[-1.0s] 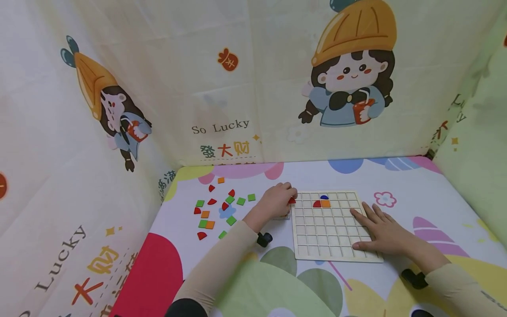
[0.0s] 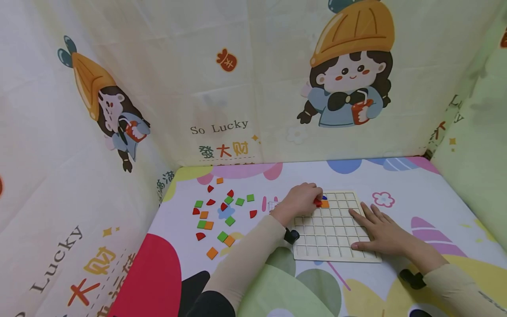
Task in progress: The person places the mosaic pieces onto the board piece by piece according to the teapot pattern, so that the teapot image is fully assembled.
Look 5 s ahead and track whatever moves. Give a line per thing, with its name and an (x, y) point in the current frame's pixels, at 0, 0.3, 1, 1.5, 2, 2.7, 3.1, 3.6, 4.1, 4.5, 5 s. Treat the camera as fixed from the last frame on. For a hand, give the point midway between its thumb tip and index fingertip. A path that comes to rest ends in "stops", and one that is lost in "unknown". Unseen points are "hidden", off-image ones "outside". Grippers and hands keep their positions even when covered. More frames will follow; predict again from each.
red quarter-circle mosaic piece: (318, 202) (324, 204) (333, 205) (334, 207) (336, 207) (337, 205) (334, 205) stops
left hand: (318, 205) (324, 204) (334, 206) (335, 208) (334, 212) (340, 208) (336, 207) (336, 203) (339, 205) (336, 207) (326, 204)

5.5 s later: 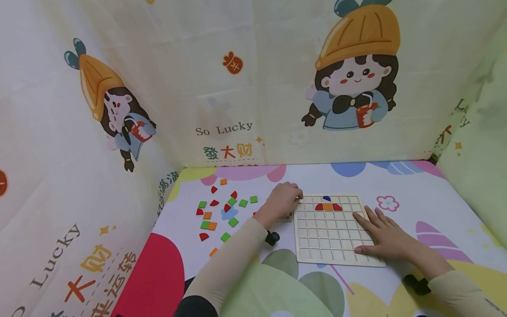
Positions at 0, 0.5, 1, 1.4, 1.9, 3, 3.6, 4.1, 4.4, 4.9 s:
green square mosaic piece: (253, 199) (254, 199) (255, 200) (255, 200) (255, 201) (284, 197) (308, 203) (320, 210) (321, 213) hidden
left hand: (301, 200) (276, 198) (262, 202) (257, 202) (256, 203) (287, 199) (312, 204) (322, 212) (324, 213) (328, 206)

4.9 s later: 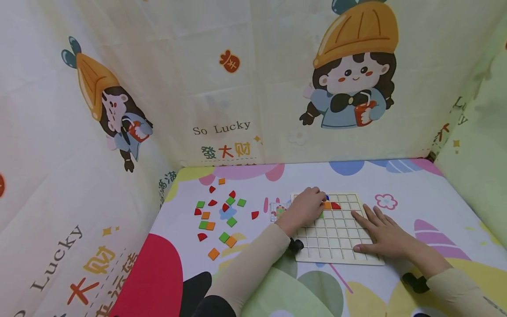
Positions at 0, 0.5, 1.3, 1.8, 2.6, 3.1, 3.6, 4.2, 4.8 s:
green square mosaic piece: (242, 203) (242, 203) (242, 203) (242, 203) (242, 206) (242, 208) (247, 207) (261, 207) (280, 210)
left hand: (326, 205) (327, 202) (319, 199) (288, 201) (251, 207) (244, 212) (249, 211) (265, 209) (284, 213)

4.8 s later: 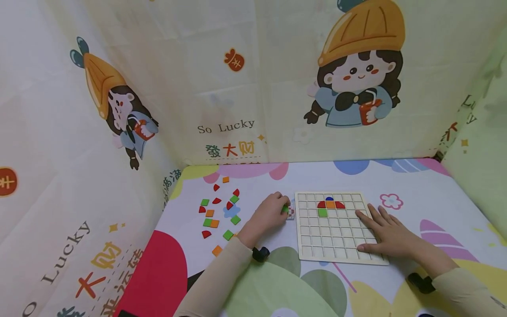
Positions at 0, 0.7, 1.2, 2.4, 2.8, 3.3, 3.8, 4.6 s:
green square mosaic piece: (284, 209) (308, 211) (319, 212) (332, 213) stops
left hand: (287, 212) (313, 213) (322, 212) (336, 216) (334, 217) (318, 212) (279, 200) (241, 199)

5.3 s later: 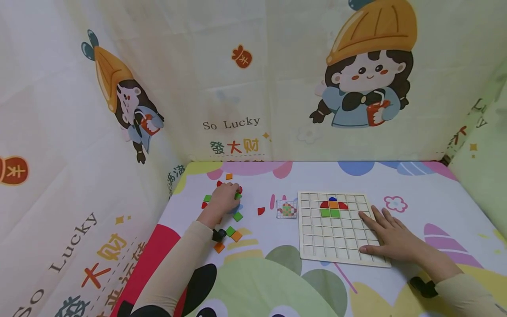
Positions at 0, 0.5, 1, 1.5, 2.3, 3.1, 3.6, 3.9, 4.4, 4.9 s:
green square mosaic piece: (238, 196) (239, 197) (240, 196) (244, 196) (260, 197) (283, 202) (298, 203) (310, 205) (328, 210) (340, 211)
left hand: (239, 198) (238, 199) (241, 197) (245, 199) (263, 199) (286, 203) (300, 203) (313, 206) (330, 211) (342, 213)

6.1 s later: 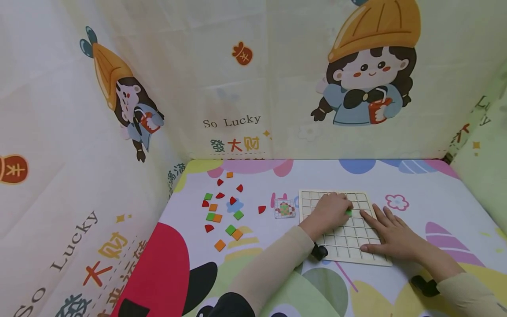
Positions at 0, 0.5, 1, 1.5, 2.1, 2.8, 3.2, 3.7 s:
left hand: (353, 213) (350, 216) (345, 219) (339, 222) (323, 216) (298, 220) (275, 230) (244, 236)

